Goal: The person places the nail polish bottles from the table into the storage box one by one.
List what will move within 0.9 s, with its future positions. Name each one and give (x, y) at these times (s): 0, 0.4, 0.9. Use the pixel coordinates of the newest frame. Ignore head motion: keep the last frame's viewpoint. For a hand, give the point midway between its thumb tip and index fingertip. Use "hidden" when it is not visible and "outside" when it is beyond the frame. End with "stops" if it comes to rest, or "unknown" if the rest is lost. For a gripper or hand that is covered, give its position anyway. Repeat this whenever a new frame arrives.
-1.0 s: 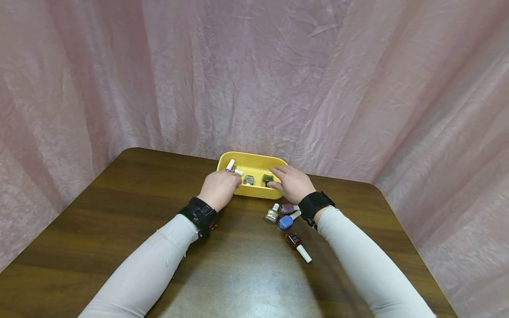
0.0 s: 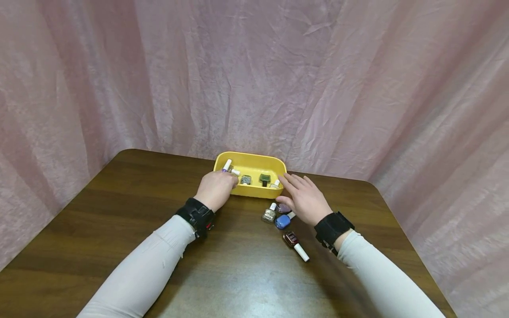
right hand: (276, 188) (279, 198) (281, 211)

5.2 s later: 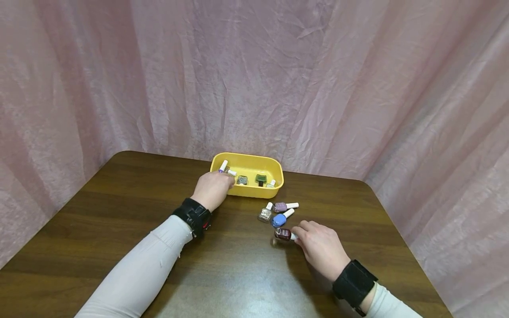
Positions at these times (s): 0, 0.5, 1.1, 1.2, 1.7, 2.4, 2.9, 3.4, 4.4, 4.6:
dark red nail polish bottle: (285, 235) (281, 218) (276, 200) (274, 196) (269, 184) (264, 176) (262, 175) (260, 176) (258, 182) (258, 182)
right hand: (292, 236) (289, 220) (284, 202) (282, 199) (276, 188) (272, 181) (269, 180) stops

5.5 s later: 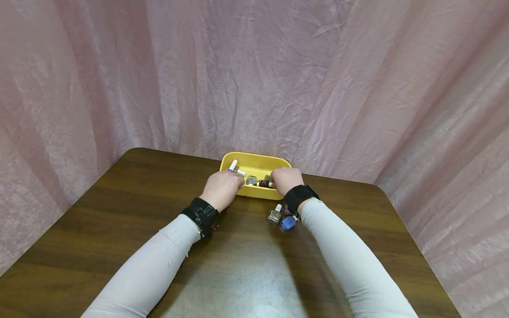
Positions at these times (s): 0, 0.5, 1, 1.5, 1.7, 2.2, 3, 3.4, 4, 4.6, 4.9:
right hand: (270, 186) (270, 186) (269, 177) (271, 174) (274, 176) (280, 185) (286, 199) (289, 206) (293, 214) (294, 220) (294, 221)

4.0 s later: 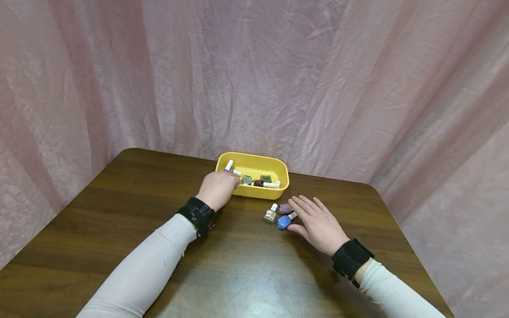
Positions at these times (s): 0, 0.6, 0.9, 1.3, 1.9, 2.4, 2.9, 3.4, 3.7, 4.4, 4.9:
right hand: (287, 214) (288, 220) (289, 221) (288, 221) (293, 225) (295, 225) (296, 225) (298, 224) (297, 224) (295, 222) (293, 219)

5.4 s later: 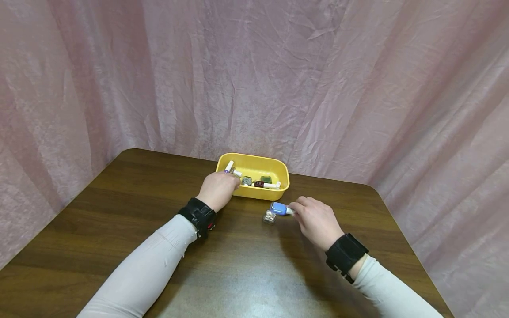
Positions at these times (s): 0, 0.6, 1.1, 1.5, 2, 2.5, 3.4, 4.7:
blue nail polish bottle: (280, 209) (277, 194) (274, 184) (271, 179) (267, 175) (265, 173) (264, 175) (260, 178)
right hand: (290, 211) (287, 197) (283, 187) (279, 183) (275, 179) (273, 178) (273, 180) (268, 180)

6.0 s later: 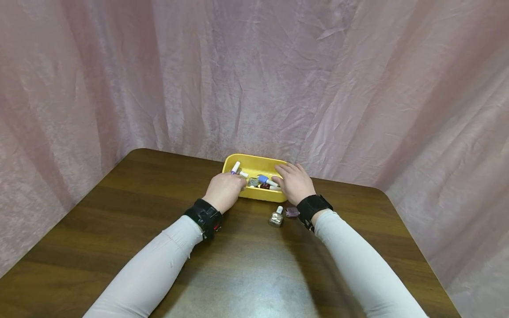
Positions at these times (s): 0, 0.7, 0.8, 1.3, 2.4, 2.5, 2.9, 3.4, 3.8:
right hand: (272, 173) (276, 177) (277, 178) (281, 184) (294, 199) (294, 200) (295, 205) (296, 209) (297, 210)

